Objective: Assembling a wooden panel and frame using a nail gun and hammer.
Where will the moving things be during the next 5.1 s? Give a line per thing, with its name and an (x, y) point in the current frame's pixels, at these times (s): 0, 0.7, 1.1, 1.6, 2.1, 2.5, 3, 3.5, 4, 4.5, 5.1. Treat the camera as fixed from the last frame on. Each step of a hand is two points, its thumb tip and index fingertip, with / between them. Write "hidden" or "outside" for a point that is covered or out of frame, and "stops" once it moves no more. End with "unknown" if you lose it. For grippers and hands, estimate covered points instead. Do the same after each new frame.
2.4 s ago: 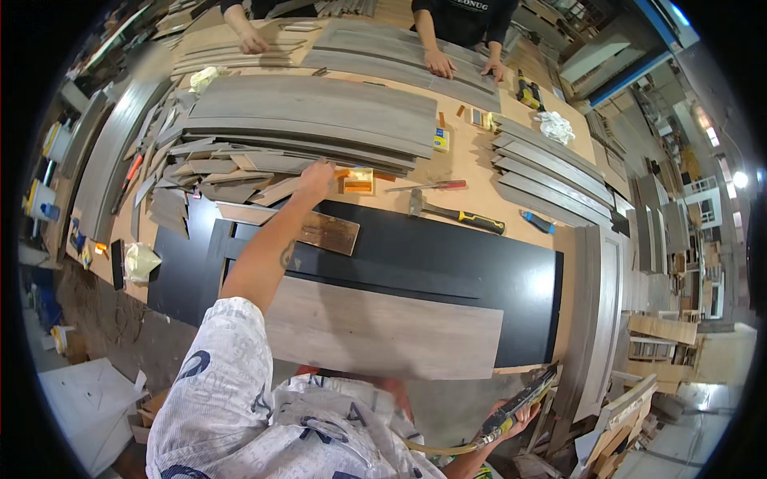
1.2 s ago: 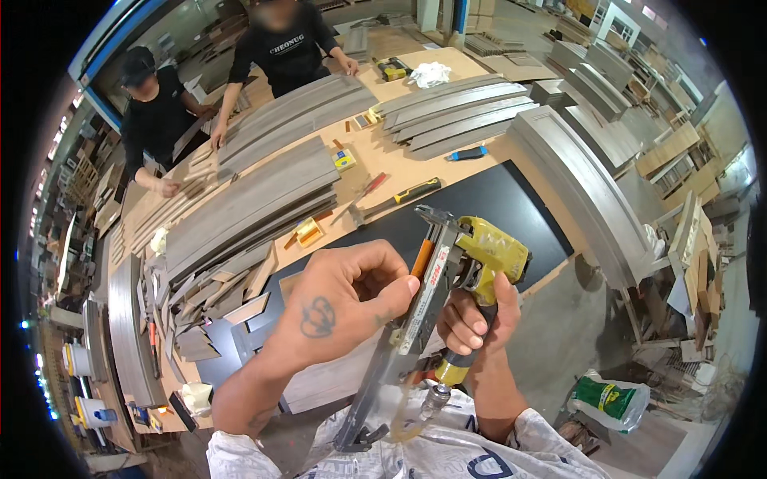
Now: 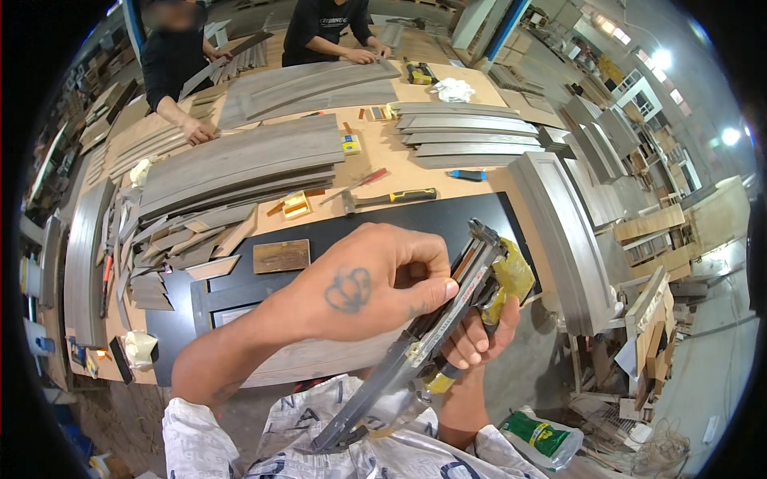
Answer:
yellow pneumatic nail gun: (485, 287) (511, 290) (548, 290) (503, 299) (504, 298) (502, 298) (511, 338) (508, 340) (512, 334) (510, 300) (493, 270)
left hand: (457, 293)/(431, 296) (313, 276)/(358, 253) (445, 322)/(436, 306) (452, 351)/(453, 327) (447, 348)/(451, 327) (448, 347)/(450, 327) (461, 339)/(467, 313) (460, 339)/(466, 313) unknown
right hand: (519, 301)/(465, 272) (538, 304)/(497, 319) (545, 302)/(542, 296) (503, 309)/(501, 311) (501, 309)/(502, 310) (501, 307)/(501, 306) (507, 350)/(509, 350) (505, 354)/(505, 353) (508, 347)/(509, 347) (508, 310)/(508, 313) (493, 274)/(495, 279)

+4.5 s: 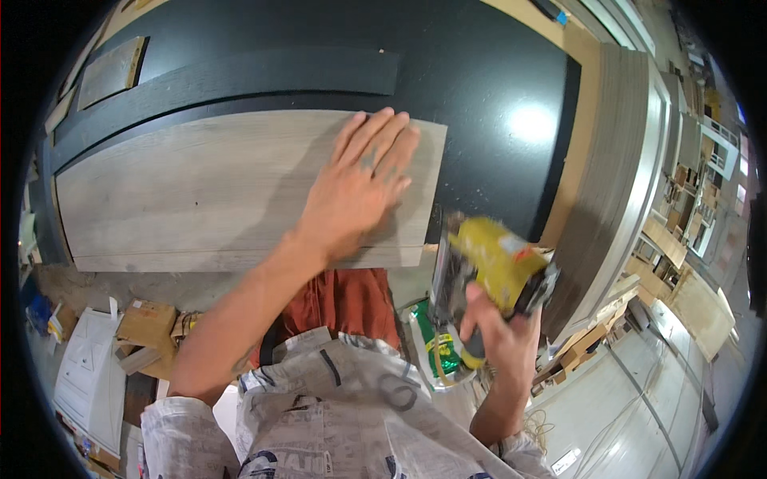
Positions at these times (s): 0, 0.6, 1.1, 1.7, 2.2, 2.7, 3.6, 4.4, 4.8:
yellow pneumatic nail gun: (489, 266) (498, 187) (502, 163) (484, 162) (369, 140) (356, 143) (352, 310) (219, 312) (209, 313)
left hand: (401, 193)/(417, 140) (408, 157)/(421, 101) (412, 155)/(418, 98) (326, 140)/(323, 90) (276, 132)/(267, 90) (281, 149)/(267, 96) (270, 257)/(289, 214) (167, 261)/(166, 222) (162, 262)/(161, 218)
right hand: (473, 287)/(470, 285) (491, 197)/(487, 206) (495, 174)/(492, 178) (471, 181)/(476, 199) (353, 160)/(359, 187) (343, 158)/(353, 181) (329, 335)/(336, 336) (202, 339)/(215, 332) (195, 337)/(207, 329)

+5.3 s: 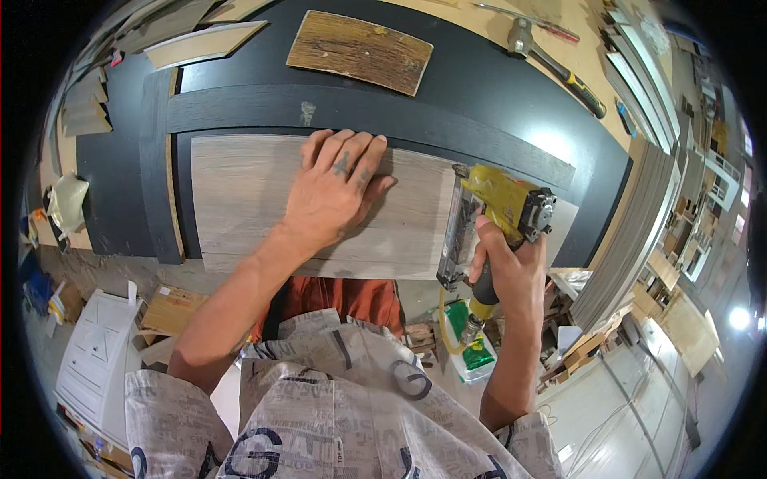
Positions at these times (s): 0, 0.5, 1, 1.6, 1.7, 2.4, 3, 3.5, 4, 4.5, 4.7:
yellow pneumatic nail gun: (496, 210) (422, 196) (348, 175) (352, 311) (350, 311) (328, 308) (285, 261) (267, 259) (261, 265) (260, 262) (250, 257)
left hand: (385, 180)/(386, 138) (281, 158)/(272, 117) (286, 157)/(278, 119) (280, 265)/(285, 226) (277, 264)/(286, 223) (241, 286)/(225, 263) (266, 249)/(231, 247) (287, 262)/(238, 256) (288, 260)/(245, 255) (291, 257)/(261, 247) (292, 256)/(268, 245)
right hand: (484, 220)/(481, 231) (406, 218)/(413, 228) (332, 195)/(343, 210) (348, 339)/(354, 316) (346, 341)/(350, 318) (333, 342)/(352, 302) (297, 301)/(305, 285) (286, 300)/(290, 280) (283, 303)/(284, 288) (284, 302)/(283, 289) (271, 295)/(274, 281)

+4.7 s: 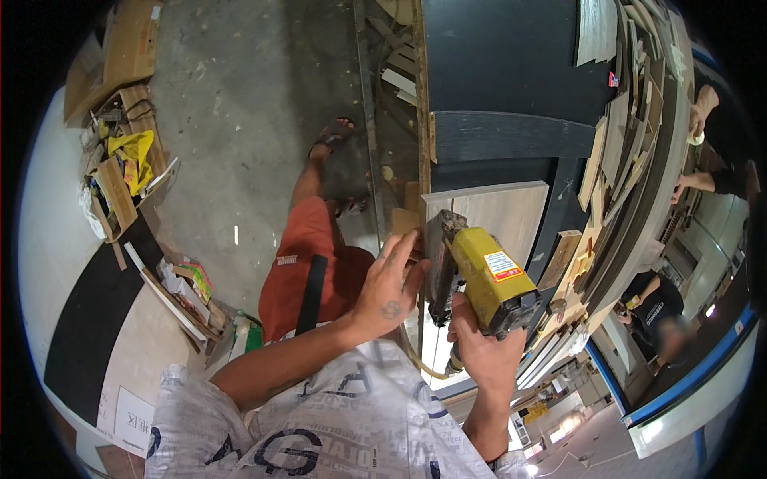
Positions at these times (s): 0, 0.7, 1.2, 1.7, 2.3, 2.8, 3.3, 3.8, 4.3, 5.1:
yellow pneumatic nail gun: (485, 275) (548, 271) (563, 257) (561, 254) (565, 252) (573, 252) (539, 330) (460, 399) (461, 383) (473, 395)
grey wooden framed panel: (503, 237) (503, 237) (503, 237) (503, 237) (503, 237) (503, 237) (503, 237) (503, 237) (503, 237) (470, 323)
left hand: (424, 266)/(417, 232) (484, 212)/(503, 164) (505, 206)/(531, 167) (502, 207)/(532, 172) (504, 209)/(534, 170) (506, 208)/(534, 163) (516, 203)/(550, 182) (494, 159)/(525, 148) (487, 273)/(501, 248) (583, 146)/(558, 101)
right hand: (452, 304)/(459, 298) (533, 286)/(530, 287) (546, 269)/(539, 277) (546, 266)/(537, 271) (551, 261)/(543, 270) (561, 260)/(552, 261) (524, 336)/(517, 337) (456, 396)/(448, 398) (446, 367)/(457, 372) (453, 418)/(449, 407)

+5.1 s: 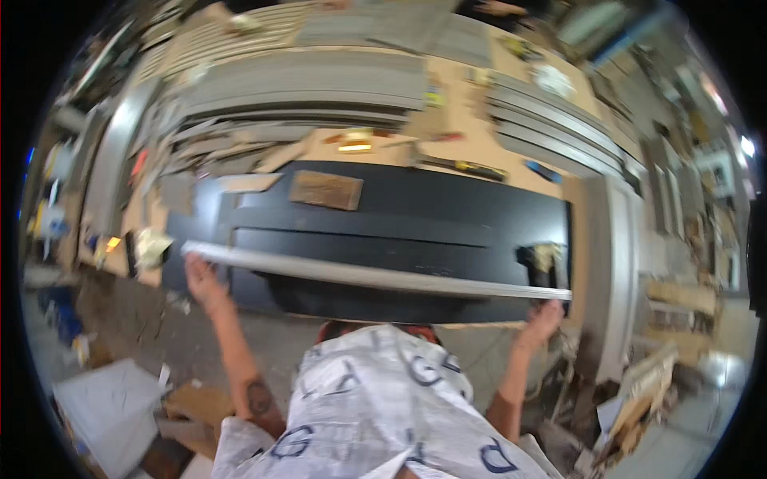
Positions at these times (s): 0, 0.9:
right hand: (554, 302)/(544, 299) (562, 289)/(545, 290)

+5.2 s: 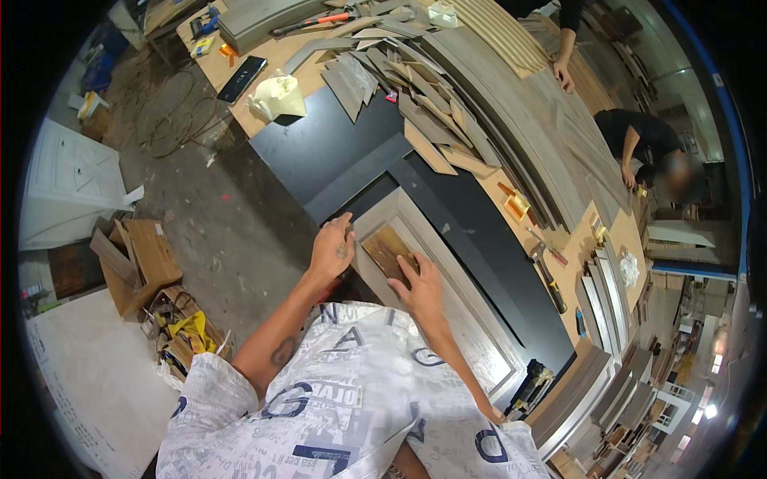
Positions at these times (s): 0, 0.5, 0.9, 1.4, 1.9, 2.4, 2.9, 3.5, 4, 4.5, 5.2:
hammer with black and yellow handle: (549, 278) (547, 278) (536, 283) (445, 327) (448, 333) (448, 334) (444, 330) (376, 351) (399, 350) (386, 334) (388, 333)
left hand: (350, 234)/(348, 215) (361, 243)/(341, 221) (365, 245)/(345, 227) (371, 244)/(350, 224) (370, 243)/(348, 222) (369, 243)/(346, 221) (363, 240)/(349, 214) (336, 238)/(345, 216) stops
right hand: (392, 283)/(403, 258) (534, 270)/(539, 261) (533, 288)/(537, 282) (433, 314)/(434, 310) (431, 320)/(433, 313) (432, 317)/(433, 310) (431, 315)/(435, 309) (370, 339)/(383, 341) (423, 331)/(412, 334) (408, 312)/(398, 313) (412, 314)/(402, 312)

